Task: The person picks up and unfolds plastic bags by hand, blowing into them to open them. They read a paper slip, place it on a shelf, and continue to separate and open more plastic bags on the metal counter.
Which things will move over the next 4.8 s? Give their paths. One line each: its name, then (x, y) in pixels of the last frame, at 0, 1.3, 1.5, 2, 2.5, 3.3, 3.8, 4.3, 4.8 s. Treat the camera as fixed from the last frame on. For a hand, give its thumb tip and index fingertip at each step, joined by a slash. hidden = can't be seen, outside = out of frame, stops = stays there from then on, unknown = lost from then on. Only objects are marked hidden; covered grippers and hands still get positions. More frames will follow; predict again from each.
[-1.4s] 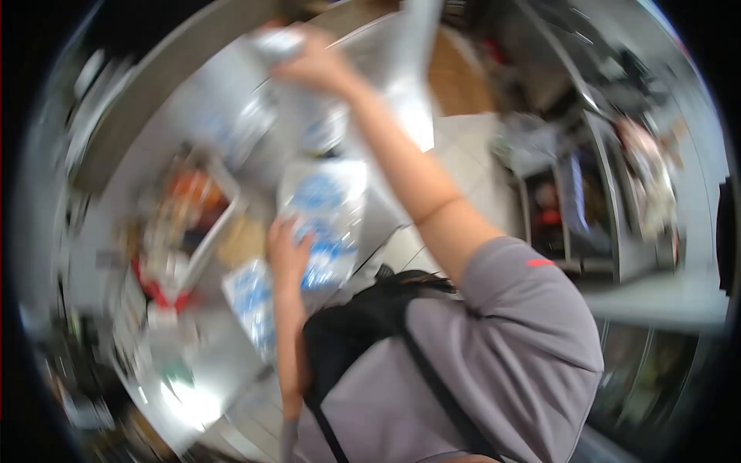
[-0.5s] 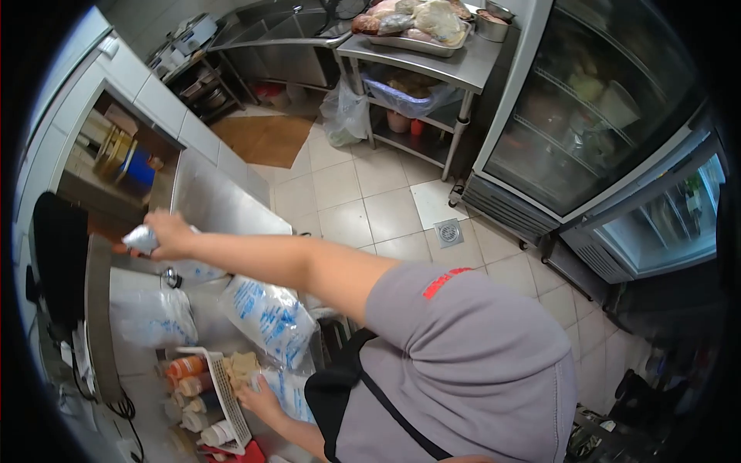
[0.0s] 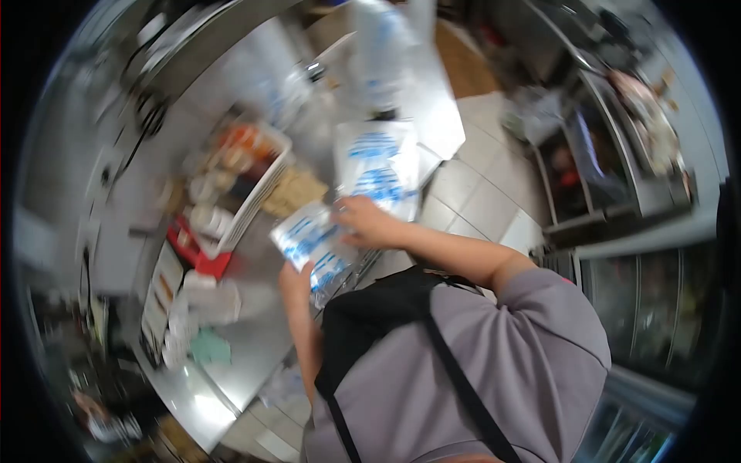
bottle covered with plastic bags: (382, 56) (365, 66) (330, 101) (249, 170) (246, 178) (251, 171) stops
large blue-printed pack of bags: (377, 168) (377, 168) (377, 168) (374, 198) (362, 143) (366, 134) stops
small blue-printed plastic packet: (315, 247) (245, 301) (242, 309) (249, 302) (249, 302) (253, 300) (272, 293) (292, 272) (255, 279)
tan cloth: (293, 191) (293, 191) (293, 191) (293, 191) (293, 191) (312, 267) (329, 227) stops
left hand: (311, 260)/(299, 259) (292, 262)/(278, 249) (284, 277)/(271, 267) (387, 265)/(378, 227) (399, 189)/(382, 162) (265, 332)/(261, 329) (297, 305)/(291, 300) (274, 295)/(265, 283) (299, 302)/(288, 294)
right hand: (345, 237)/(334, 216) (347, 47)/(363, 26) (304, 103)/(294, 77) (230, 181)/(210, 147) (222, 175)/(199, 143) (334, 264)/(323, 269) (302, 292)/(282, 290) (300, 305)/(291, 301) (283, 311)/(280, 307)

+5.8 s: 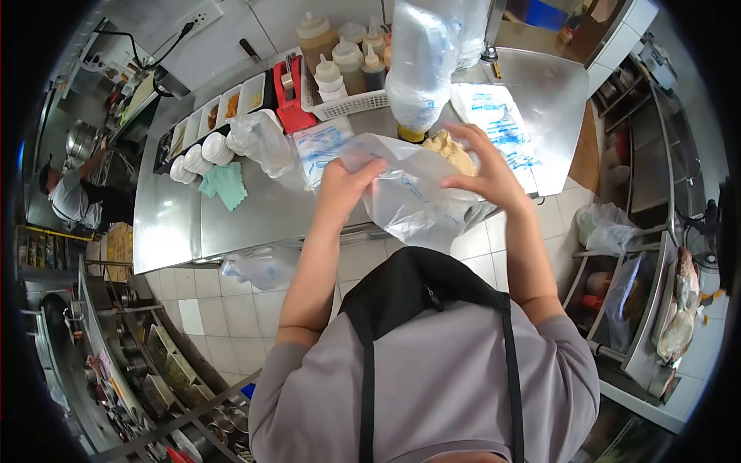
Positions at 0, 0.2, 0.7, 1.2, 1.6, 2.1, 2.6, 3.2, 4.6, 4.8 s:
bottle covered with plastic bags: (419, 69) (419, 69) (419, 69) (429, 76) (399, 96) (387, 90) (387, 90) (387, 90) (387, 90) (385, 102)
clear plastic bag: (415, 194) (441, 189) (332, 186) (418, 234) (415, 244) (407, 241) (414, 223) (436, 231) (393, 61) (389, 50)
left hand: (381, 161)/(380, 157) (425, 154)/(421, 149) (272, 200)/(266, 195) (388, 215)/(379, 205) (394, 210)/(381, 205) (402, 197)/(384, 194) (421, 190)/(396, 172) (433, 214)/(422, 204) (346, 70)/(337, 65) (364, 54)/(366, 49)
right hand: (436, 167)/(445, 138) (430, 136)/(426, 126) (447, 163)/(445, 158) (435, 38)/(451, 6) (379, 55)/(387, 28) (405, 202)/(395, 179) (423, 177)/(428, 173) (460, 167)/(468, 163) (436, 60)/(443, 35) (379, 68)/(394, 34)

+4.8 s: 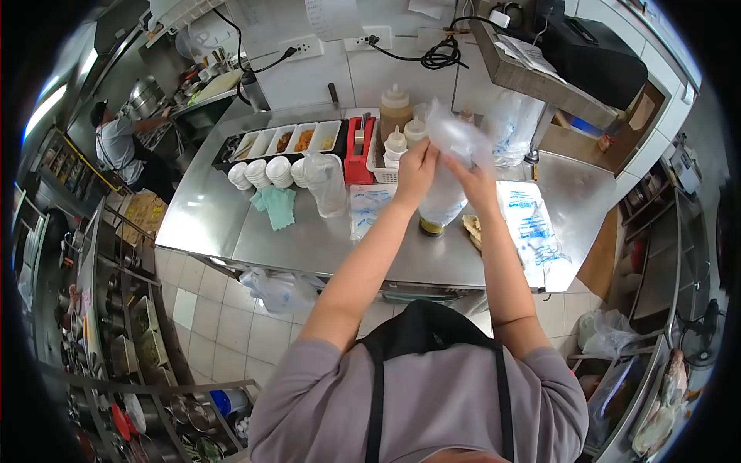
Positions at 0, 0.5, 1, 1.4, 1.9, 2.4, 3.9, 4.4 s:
handwritten paper slip: (335, 17) (335, 17) (334, 12) (331, 10) outside outside (468, 128) (574, 193)
left hand: (437, 143)/(439, 138) (363, 58)/(344, 40) (326, 2)/(327, 10) (325, 11)/(322, 15) outside outside outside outside
right hand: (445, 158)/(462, 133) (452, 157)/(479, 123) (440, 185)/(452, 157) (441, 185)/(452, 160) (442, 185)/(452, 160) (444, 188)/(454, 160) (509, 115)/(549, 88) (618, 196)/(645, 188)

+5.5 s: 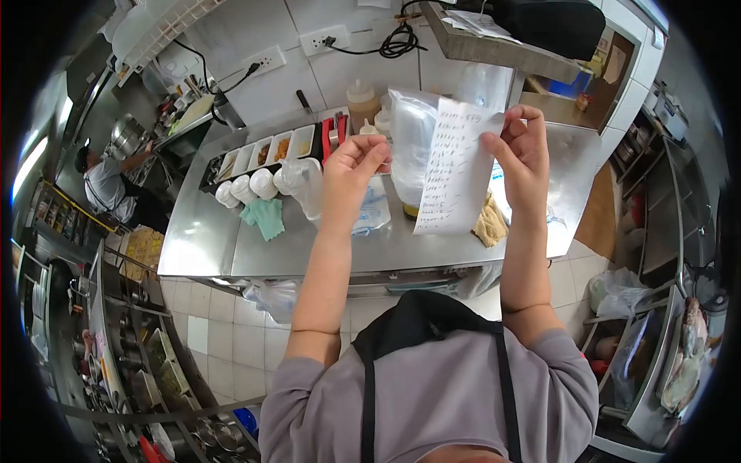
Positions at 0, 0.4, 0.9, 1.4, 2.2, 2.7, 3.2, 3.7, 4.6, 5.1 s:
tan cloth: (491, 222) (491, 222) (491, 222) (491, 222) (491, 222) (491, 222) (491, 222) (491, 222) (491, 222) (474, 201)
handwritten paper slip: (455, 167) (451, 183) (432, 172) (431, 182) (422, 168) outside outside outside hidden hidden
left hand: (384, 145)/(384, 140) (420, 169)/(423, 169) (411, 172)/(424, 172) (415, 169)/(423, 167) (416, 174)/(416, 175) outside outside outside outside (358, 180)/(359, 178)
right hand: (489, 133)/(507, 114) (465, 141)/(474, 120) (464, 140)/(462, 127) (438, 162)/(440, 137) (447, 141)/(451, 123) (555, 152)/(562, 135) (627, 251)/(630, 246) (619, 254)/(621, 251) (564, 190)/(564, 184) (474, 208)/(472, 206)

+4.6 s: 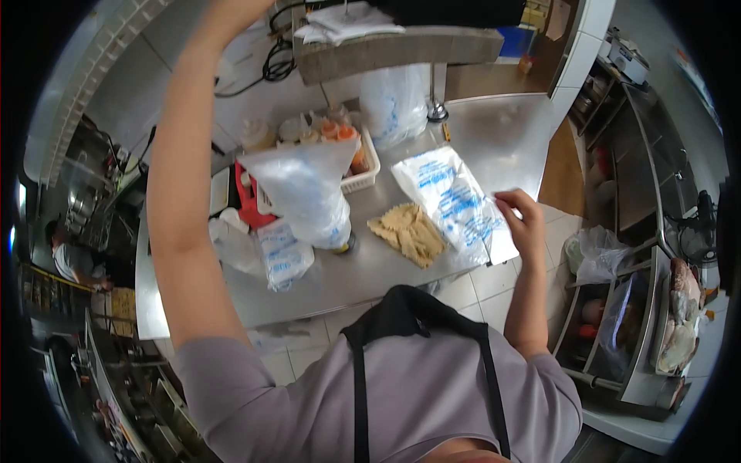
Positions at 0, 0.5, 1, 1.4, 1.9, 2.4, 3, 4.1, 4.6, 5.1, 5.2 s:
small blue-printed plastic packet: (284, 253) (284, 253) (286, 260) (318, 292) (272, 296) (277, 301) (279, 322) (282, 253) (281, 241) (270, 265) (270, 265)
tan cloth: (408, 233) (394, 230) (388, 240) (388, 240) (388, 240) (388, 240) (388, 240) (387, 230) (379, 243) (385, 245) (385, 245)
folded stack of plastic bags: hidden hidden hidden hidden (329, 279) (457, 188) (457, 183) (457, 183) (457, 183) (464, 174) (466, 178)
left hand: outside (252, 253)/(253, 248) (289, 285)/(285, 281) (267, 291)/(260, 292) (237, 305)/(252, 298) (325, 305)/(300, 286) (256, 311)/(256, 316) (296, 252)/(270, 240) (295, 249)/(288, 236) (321, 279)/(317, 265) (329, 278)/(318, 261)
right hand: (498, 202)/(498, 195) (400, 229)/(397, 227) (305, 289)/(293, 279) (309, 317)/(288, 270) (348, 282)/(322, 278) (471, 191)/(468, 177) (314, 313)/(315, 304) (390, 246)/(389, 241) (389, 242)/(386, 229) (457, 194)/(456, 175) (455, 190)/(454, 177)

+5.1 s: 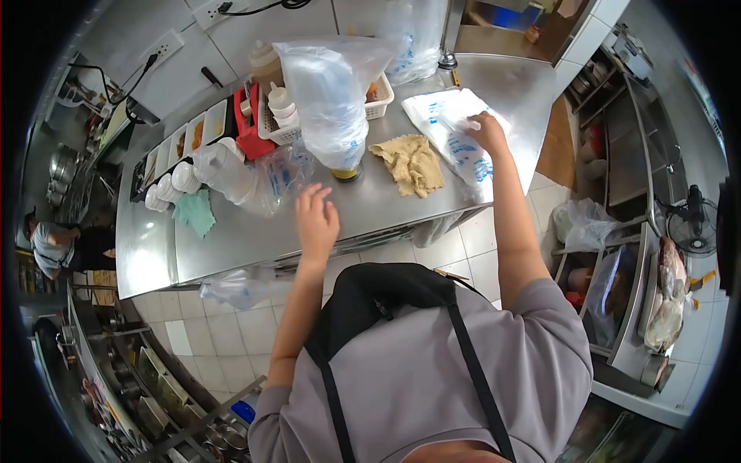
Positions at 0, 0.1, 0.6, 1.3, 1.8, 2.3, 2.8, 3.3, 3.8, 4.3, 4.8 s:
bottle covered with plastic bags: (330, 113) (330, 113) (340, 100) (347, 107) (342, 101) (342, 101) (342, 101) (342, 101) (342, 101) (342, 101) hidden
tan cloth: (409, 163) (409, 163) (409, 163) (409, 163) (409, 163) (409, 163) (408, 161) (415, 189) stops
clear plastic bag: (328, 74) (328, 74) (328, 74) (353, 71) (350, 62) (350, 62) (350, 62) (350, 62) (350, 62) (350, 62) hidden
folded stack of plastic bags: (477, 113) (479, 117) (487, 117) (336, 219) (270, 195) (236, 210) (261, 209) stops
clear plastic bag with blue print: hidden hidden hidden hidden hidden (328, 174) (354, 198) (368, 219) (375, 217) (386, 227) (350, 98)
left hand: (329, 203)/(326, 186) (339, 201)/(330, 180) (365, 147)/(326, 123) (360, 117)/(335, 78) (266, 195)/(263, 192) (261, 182)/(295, 165) (327, 186)/(330, 178) (317, 181)/(329, 182) (357, 182)/(333, 158) (371, 203)/(363, 209) (282, 13)/(305, 19)
right hand: (468, 132)/(468, 114) (466, 129)/(465, 117) (492, 126)/(488, 126) (356, 211)/(347, 212) (298, 151)/(296, 147) (365, 158)/(353, 153) (422, 175)/(422, 164) (378, 153)/(368, 138) (348, 161)/(350, 162) (384, 142)/(389, 164) (409, 22)/(389, 8)

